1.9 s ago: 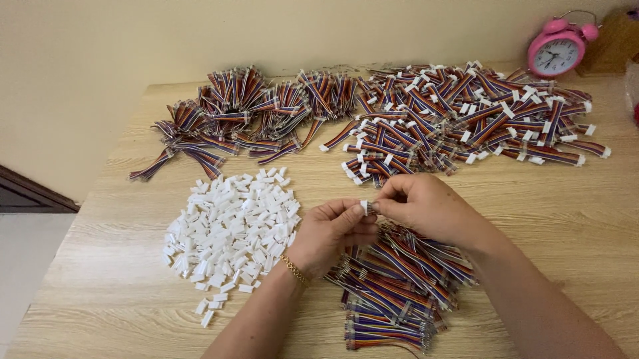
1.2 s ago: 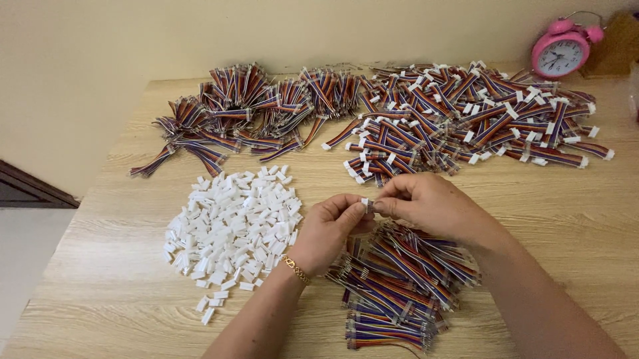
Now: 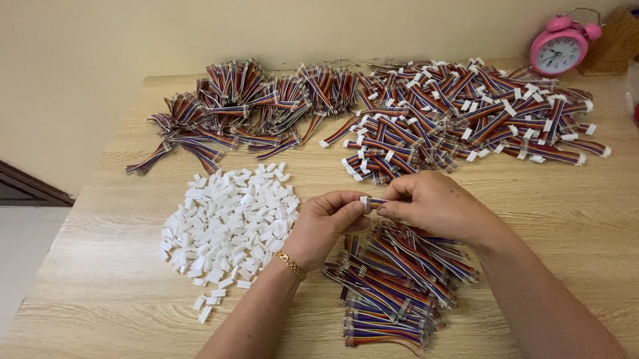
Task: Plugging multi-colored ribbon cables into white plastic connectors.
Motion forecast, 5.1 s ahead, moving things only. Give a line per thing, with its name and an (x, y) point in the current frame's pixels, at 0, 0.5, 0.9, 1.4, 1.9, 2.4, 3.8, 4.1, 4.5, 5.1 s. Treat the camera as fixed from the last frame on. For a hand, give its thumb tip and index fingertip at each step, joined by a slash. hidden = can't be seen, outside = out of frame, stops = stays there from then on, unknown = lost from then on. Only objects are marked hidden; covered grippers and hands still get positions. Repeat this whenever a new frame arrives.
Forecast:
multi-colored ribbon cable: (377, 202) (374, 203) (371, 203) (365, 202) (370, 194) (371, 191) (369, 198) (370, 202) (365, 200) (371, 192)
left hand: (358, 205)/(364, 198) (359, 203)/(365, 197) (360, 201)/(363, 198) (354, 196)/(361, 198) (329, 182)/(337, 181) (355, 194)/(361, 191) (359, 199)/(364, 197) (361, 200)/(366, 200) (353, 195)/(359, 195) (358, 197)/(359, 176)
right hand: (385, 212)/(386, 214) (377, 210)/(373, 216) (374, 210)/(368, 214) (375, 213)/(374, 218) (375, 198)/(371, 208) (376, 195)/(374, 202) (371, 205)/(368, 213) (372, 207)/(364, 213) (374, 207)/(366, 212) (378, 198)/(376, 206)

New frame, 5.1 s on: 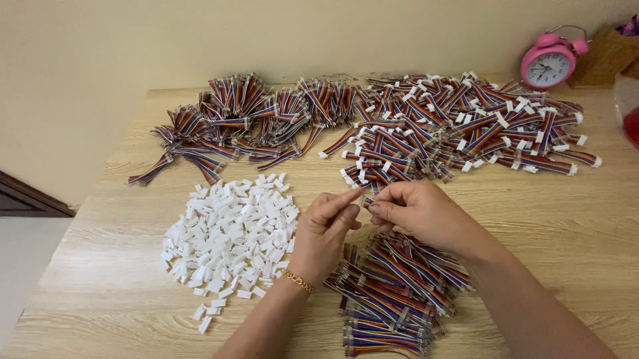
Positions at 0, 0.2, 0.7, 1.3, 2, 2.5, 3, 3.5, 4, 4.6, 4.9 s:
white plastic connector: hidden hidden hidden (353, 204) (359, 209) (359, 210) (359, 212) (359, 212) (360, 212) (365, 224) (366, 223)
multi-colored ribbon cable: (368, 201) (369, 201) (371, 203) (369, 207) (370, 211) (370, 212) (370, 213) (371, 213) (371, 214) (381, 225) (380, 226)
left hand: (356, 206)/(357, 186) (358, 210)/(360, 189) (346, 205)/(352, 191) (347, 205)/(351, 191) (351, 207)/(359, 196) (349, 207)/(359, 197) (350, 208)/(359, 198) (354, 210)/(358, 200) (356, 212)/(358, 202) (359, 224)/(364, 215) (360, 223)/(364, 209)
right hand: (375, 207)/(373, 215) (373, 204)/(372, 214) (377, 205)/(376, 211) (379, 213)/(377, 220) (376, 219)/(378, 223) (378, 222)/(379, 225) (377, 220)/(377, 226) (377, 221)/(377, 226) (380, 222)/(376, 229) (387, 234)/(386, 242) (390, 236)/(390, 242)

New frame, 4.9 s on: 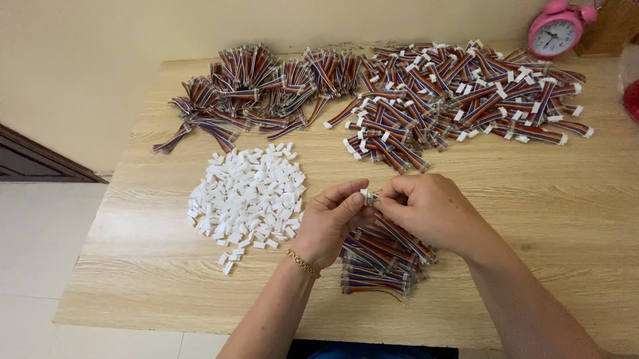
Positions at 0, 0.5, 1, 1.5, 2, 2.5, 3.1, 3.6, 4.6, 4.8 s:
left hand: (359, 196)/(363, 183) (357, 198)/(364, 197) (357, 200)/(364, 200) (351, 199)/(357, 204) (352, 198)/(360, 195) (349, 198)/(357, 193) (349, 196)/(357, 194) (345, 194)/(352, 200) (348, 194)/(355, 197) (348, 195)/(356, 196)
right hand: (382, 208)/(383, 213) (382, 206)/(381, 213) (379, 211)/(379, 216) (375, 206)/(376, 215) (374, 203)/(379, 210) (369, 200)/(372, 210) (373, 200)/(373, 210) (369, 205)/(369, 208) (373, 199)/(372, 207) (370, 196)/(370, 206)

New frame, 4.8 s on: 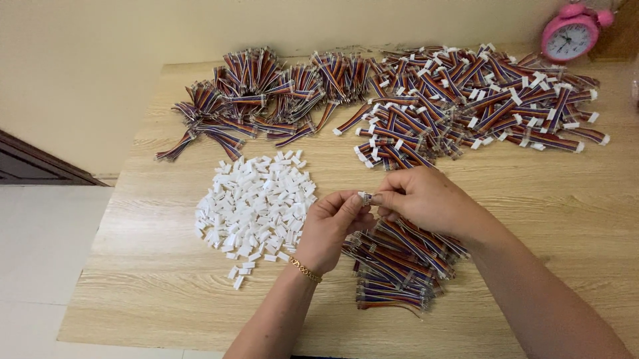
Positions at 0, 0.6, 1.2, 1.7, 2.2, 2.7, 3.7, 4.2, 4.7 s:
right hand: (380, 199)/(380, 209) (384, 204)/(383, 212) (380, 201)/(382, 202) (384, 206)/(382, 208) (380, 198)/(378, 203) (380, 208)/(383, 204) (386, 202)/(383, 212) (390, 202)/(387, 210) (390, 205)/(392, 216)

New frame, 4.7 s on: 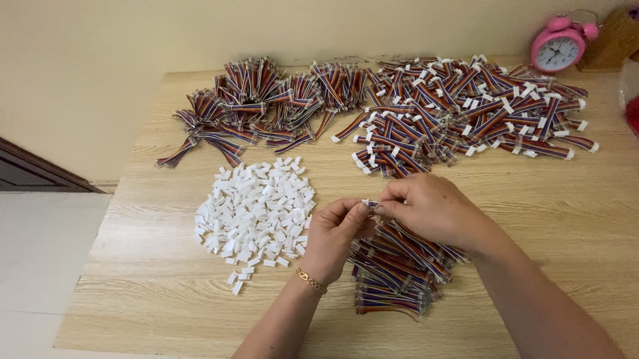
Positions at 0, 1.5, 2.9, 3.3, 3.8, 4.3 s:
left hand: (361, 205)/(368, 205) (362, 207)/(368, 200) (370, 214)/(375, 209) (352, 202)/(360, 198) (346, 196)/(353, 197) (351, 199)/(360, 195)
right hand: (386, 209)/(388, 221) (385, 208)/(385, 223) (380, 212)/(386, 220) (382, 197)/(376, 206) (369, 207)/(371, 205) (373, 210)/(383, 213)

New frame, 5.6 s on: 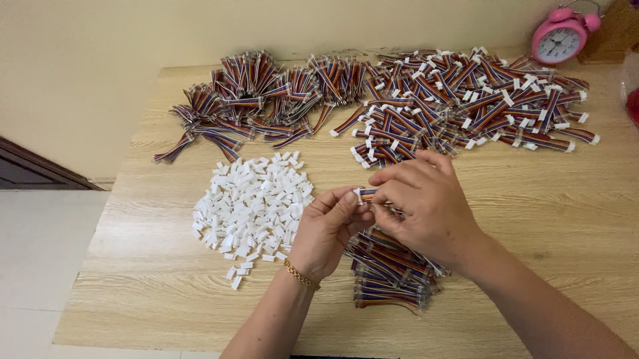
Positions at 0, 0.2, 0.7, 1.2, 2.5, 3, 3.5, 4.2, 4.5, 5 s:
white plastic connector: (358, 196) (359, 197) (358, 197) (362, 199) (348, 134) (354, 131) stops
multi-colored ribbon cable: (373, 195) (374, 196) (376, 194) (378, 199) (376, 130) (379, 126) stops
left hand: (349, 195)/(357, 190) (349, 195)/(359, 191) (350, 197)/(357, 190) (355, 198)/(360, 192) (346, 137)/(345, 135) (364, 175)/(362, 153) (342, 240)/(346, 222) (347, 246)/(354, 226) (348, 243)/(353, 223) (350, 247)/(354, 229)
right hand: (372, 202)/(380, 206) (372, 202)/(380, 206) (374, 205)/(382, 208) (380, 208)/(381, 208) (465, 242)/(462, 229) (459, 255)/(456, 237) (450, 224)/(442, 224) (441, 209)/(439, 211) (434, 222)/(436, 216) (416, 254)/(419, 232)

